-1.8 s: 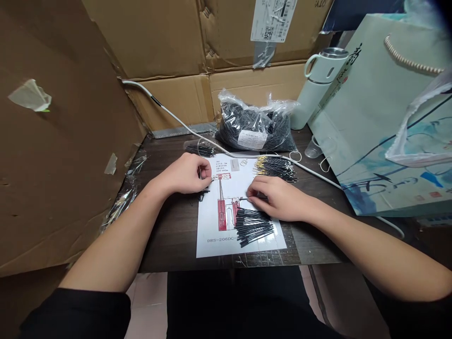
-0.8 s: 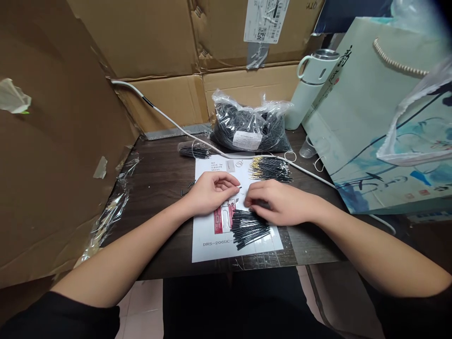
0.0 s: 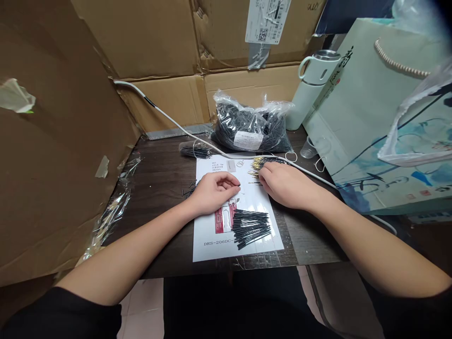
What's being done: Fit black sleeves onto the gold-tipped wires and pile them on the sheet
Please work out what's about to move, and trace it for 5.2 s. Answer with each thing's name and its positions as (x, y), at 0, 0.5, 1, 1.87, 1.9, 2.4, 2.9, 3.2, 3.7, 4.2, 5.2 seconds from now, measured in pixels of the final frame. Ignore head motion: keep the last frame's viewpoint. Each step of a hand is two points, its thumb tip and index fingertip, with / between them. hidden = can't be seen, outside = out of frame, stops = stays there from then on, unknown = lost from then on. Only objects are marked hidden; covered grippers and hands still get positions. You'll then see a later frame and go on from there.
short black sleeve: (238, 186) (238, 186) (241, 187) (243, 191) (243, 191) (244, 191) (244, 189) (244, 190) (244, 190) (239, 195) (242, 189)
gold-tipped black wire: (257, 183) (254, 184) (253, 185) (255, 189) (255, 189) (254, 190) (254, 189) (254, 189) (254, 189) (254, 194) (253, 187)
right hand: (262, 179)/(265, 183) (255, 185)/(253, 187) (253, 187)/(249, 188) (255, 191)/(252, 189) (255, 192)/(252, 189) (252, 193)/(250, 191) (253, 192)/(251, 190) (252, 191)/(251, 191) (252, 192)/(250, 191) (250, 196)/(249, 196) (252, 190)/(250, 190)

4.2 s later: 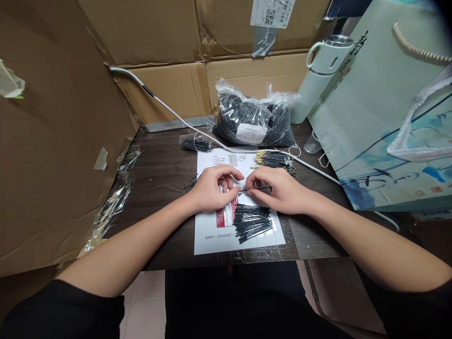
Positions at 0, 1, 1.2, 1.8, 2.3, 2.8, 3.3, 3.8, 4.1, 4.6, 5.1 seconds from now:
gold-tipped black wire: (256, 188) (255, 182) (255, 183) (254, 183) (250, 187) (250, 188) (250, 188) (250, 186) (251, 181) (254, 177) (255, 179)
short black sleeve: hidden hidden hidden hidden hidden hidden (202, 181) (206, 177) (225, 173) (240, 177) (243, 179)
left hand: (239, 191)/(243, 181) (244, 188)/(243, 186) (245, 188)/(243, 186) (243, 188)/(242, 186) (195, 172)/(192, 174) (201, 177)/(203, 176) (204, 180)/(201, 180) (203, 182)/(202, 182) (226, 177)/(224, 175) (239, 180)/(240, 178) (242, 182)/(244, 181)
right hand: (252, 191)/(251, 190) (254, 184)/(252, 184) (254, 185)/(252, 185) (253, 185)/(251, 185) (254, 187)/(250, 189) (254, 188)/(249, 190) (254, 189)/(248, 191) (253, 188)/(249, 189) (254, 183)/(251, 182) (257, 178)/(254, 177) (257, 180)/(253, 179)

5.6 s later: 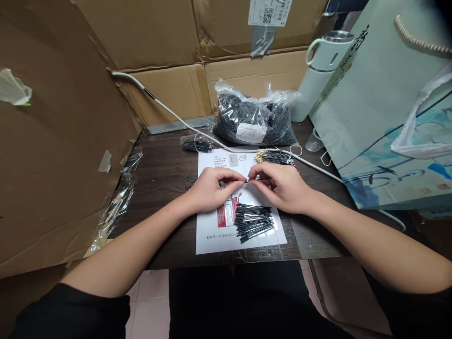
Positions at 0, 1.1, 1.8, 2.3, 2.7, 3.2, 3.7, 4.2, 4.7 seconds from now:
gold-tipped black wire: (255, 180) (254, 180) (252, 180) (249, 195) (249, 200) hidden hidden hidden hidden
short black sleeve: (245, 181) (245, 182) (243, 181) (242, 195) (241, 199) hidden hidden hidden hidden
gold-tipped black wire: hidden hidden hidden hidden hidden (262, 171) (259, 169) (254, 176) (254, 180)
left hand: (244, 184)/(247, 183) (246, 186)/(245, 183) (240, 188)/(243, 180) (211, 174)/(215, 174) (207, 189)/(207, 187) (208, 189)/(206, 191) (245, 187)/(243, 183) stops
right hand: (255, 183)/(251, 181) (255, 181)/(252, 181) (255, 183)/(251, 182) (253, 201)/(250, 199) (253, 204)/(248, 204) (270, 177)/(270, 178) (262, 174)/(266, 178) (259, 177)/(255, 180) (258, 180)/(256, 184)

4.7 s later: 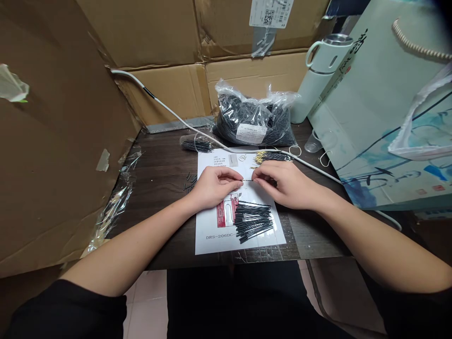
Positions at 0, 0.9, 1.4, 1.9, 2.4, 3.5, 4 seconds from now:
gold-tipped black wire: (254, 180) (253, 183) (251, 188) (249, 201) hidden hidden hidden
short black sleeve: (242, 181) (244, 184) (244, 188) (241, 201) hidden hidden hidden
gold-tipped black wire: hidden hidden hidden hidden (264, 170) (253, 181) (254, 182)
left hand: (246, 186)/(243, 181) (245, 189)/(247, 185) (222, 182)/(233, 176) (208, 191)/(201, 190) (203, 192)/(199, 195) (243, 186)/(243, 183) (245, 187)/(244, 184)
right hand: (258, 180)/(256, 184) (254, 183)/(252, 187) (254, 185)/(254, 188) (252, 200)/(255, 205) (270, 177)/(273, 180) (255, 182)/(252, 186) (254, 183)/(252, 187)

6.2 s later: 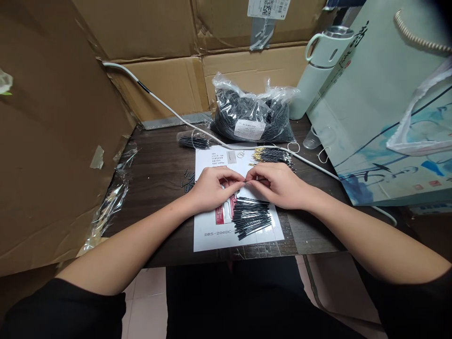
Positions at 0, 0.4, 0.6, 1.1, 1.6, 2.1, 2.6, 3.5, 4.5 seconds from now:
gold-tipped black wire: (251, 182) (254, 176) (254, 176) (254, 176) (253, 176) (253, 176) (249, 185) (247, 199) hidden
short black sleeve: (243, 182) (244, 178) (244, 178) (243, 178) (244, 178) (243, 178) (240, 186) (239, 198) hidden
left hand: (245, 185)/(245, 183) (246, 185)/(244, 181) (246, 183)/(244, 182) (245, 182)/(244, 182) (245, 183)/(244, 182) (245, 183)/(244, 183) (216, 181)/(218, 178) (204, 178)/(203, 180) (242, 182)/(242, 178)

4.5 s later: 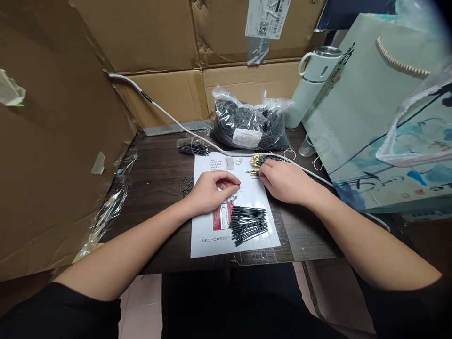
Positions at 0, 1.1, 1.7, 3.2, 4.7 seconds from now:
gold-tipped black wire: (256, 173) (250, 184) (251, 185) (250, 185) (247, 196)
short black sleeve: (239, 185) (239, 185) (239, 186) (241, 187) (238, 196)
left hand: (240, 188)/(240, 185) (244, 191)/(239, 186) (244, 191)/(239, 186) (242, 192)/(240, 189) (199, 186)/(201, 186)
right hand: (261, 175)/(265, 180) (251, 185)/(247, 188) (253, 185)/(247, 188) (252, 187)/(246, 187) (247, 198)/(244, 197)

